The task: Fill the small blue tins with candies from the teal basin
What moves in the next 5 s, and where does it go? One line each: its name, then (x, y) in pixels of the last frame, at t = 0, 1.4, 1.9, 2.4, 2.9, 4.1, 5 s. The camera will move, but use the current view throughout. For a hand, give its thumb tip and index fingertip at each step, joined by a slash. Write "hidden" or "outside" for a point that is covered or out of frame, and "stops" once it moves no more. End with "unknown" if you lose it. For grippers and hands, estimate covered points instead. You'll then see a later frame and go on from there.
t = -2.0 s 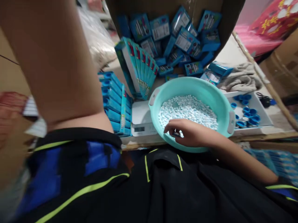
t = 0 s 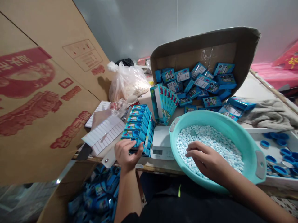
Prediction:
teal cardboard display tray: (156, 103) (156, 103) (155, 96) (157, 94) (134, 72) (130, 125) (130, 123)
left hand: (141, 142)/(136, 144) (166, 114)/(161, 109) (162, 108)/(162, 109) (162, 100)/(161, 101) (148, 105)/(143, 104) (139, 135)/(135, 132) (137, 134)/(135, 132)
right hand: (196, 154)/(187, 157) (262, 148)/(258, 144) (260, 147)/(257, 142) (257, 144)/(254, 141) (257, 146)/(255, 144) stops

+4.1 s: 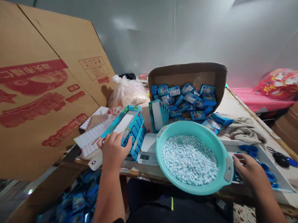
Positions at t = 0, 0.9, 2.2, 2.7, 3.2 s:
small blue candy tin: (212, 126) (212, 126) (217, 115) (185, 134) (184, 136)
left hand: (129, 136)/(126, 134) (127, 135)/(126, 134) (177, 127)/(174, 117) (181, 128)/(183, 119) (183, 147)/(188, 128)
right hand: (232, 157)/(233, 157) (232, 156)/(232, 156) (217, 122)/(213, 109) (187, 125)/(183, 130) (189, 126)/(184, 131)

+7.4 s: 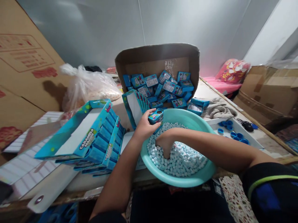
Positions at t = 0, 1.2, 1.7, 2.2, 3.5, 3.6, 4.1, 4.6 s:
small blue candy tin: (156, 116) (162, 124) (162, 124) (160, 122) (156, 119) (157, 120) (156, 122) (156, 122)
left hand: (162, 123)/(156, 110) (165, 132)/(166, 119) (164, 131)/(165, 119) (161, 129)/(157, 117) (161, 124)/(156, 114) (161, 124)/(157, 114) (159, 125)/(160, 116) (158, 122)/(158, 115)
right hand: (169, 160)/(161, 152) (165, 101)/(168, 98) (162, 103)/(166, 101) (161, 105)/(165, 103) (161, 100)/(159, 104) (160, 101)/(158, 103) (157, 100)/(152, 105) (157, 111)/(153, 109)

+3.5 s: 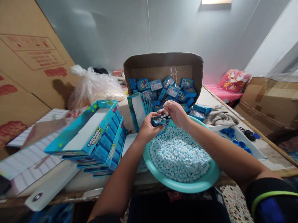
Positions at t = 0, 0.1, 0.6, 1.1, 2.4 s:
right hand: (167, 103)/(165, 107) (166, 104)/(164, 106) (162, 103)/(158, 108) (162, 114)/(158, 111) (157, 112)/(157, 113)

